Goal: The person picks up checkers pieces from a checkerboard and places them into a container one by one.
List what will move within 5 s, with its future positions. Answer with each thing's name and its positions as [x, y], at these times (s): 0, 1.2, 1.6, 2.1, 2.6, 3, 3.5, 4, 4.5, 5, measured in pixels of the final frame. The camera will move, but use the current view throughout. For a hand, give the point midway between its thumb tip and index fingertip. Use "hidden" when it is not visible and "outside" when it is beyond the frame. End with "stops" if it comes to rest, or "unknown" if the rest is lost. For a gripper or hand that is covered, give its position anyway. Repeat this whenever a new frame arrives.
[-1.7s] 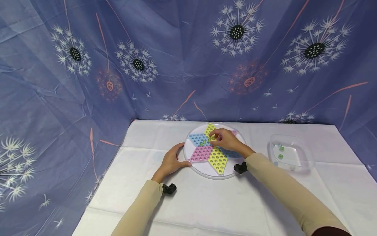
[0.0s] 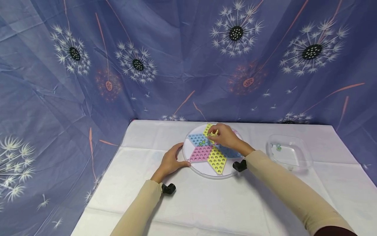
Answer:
yellow-green glass marble: [208, 137] [225, 134] [247, 135] [272, 139] [283, 142] [283, 145] [284, 147] [288, 156] stops
right hand: [211, 137] [228, 134] [248, 135] [273, 139] [283, 142] [282, 144] [282, 145] [282, 145] [280, 144] [266, 140]

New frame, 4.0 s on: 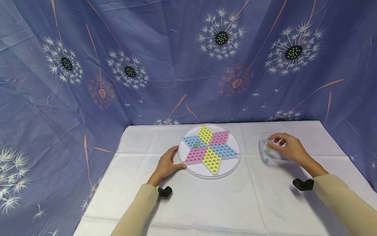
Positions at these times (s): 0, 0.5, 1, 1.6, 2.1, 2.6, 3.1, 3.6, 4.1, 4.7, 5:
yellow-green glass marble: [198, 144] [198, 144] [198, 144] [198, 144] [198, 144] [198, 144] [198, 144] [198, 143] [198, 142] [204, 137] [213, 135]
right hand: [272, 142] [270, 141] [257, 137] [229, 136] [211, 139] [205, 143] [202, 145] [201, 145] [201, 144] [207, 138] [217, 137]

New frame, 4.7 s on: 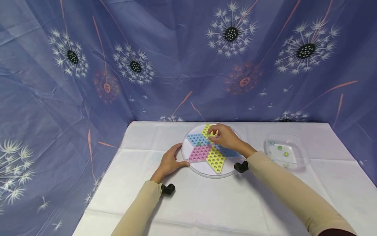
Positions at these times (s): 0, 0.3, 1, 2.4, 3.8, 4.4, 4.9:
yellow-green glass marble: [209, 136] [218, 134] [253, 134] [275, 140] hidden hidden [271, 152]
right hand: [212, 137] [222, 136] [256, 136] [279, 141] [262, 135] [238, 131] [218, 133]

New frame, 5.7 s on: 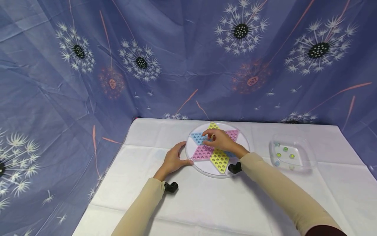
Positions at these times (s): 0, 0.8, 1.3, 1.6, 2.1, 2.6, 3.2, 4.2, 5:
green glass marble: [203, 142] [203, 143] [203, 142] [203, 138] [205, 135] [207, 135] [216, 133] [261, 136] [281, 140]
right hand: [206, 140] [206, 144] [206, 144] [206, 140] [208, 137] [210, 136] [218, 135] [264, 138] [286, 142]

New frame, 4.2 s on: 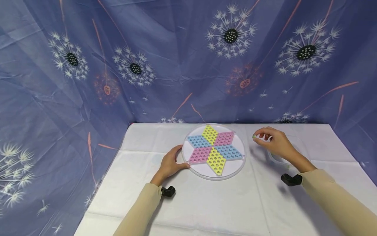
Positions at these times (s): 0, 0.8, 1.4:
green glass marble: [254, 136] [275, 140] [276, 143]
right hand: [257, 138] [279, 142] [281, 144]

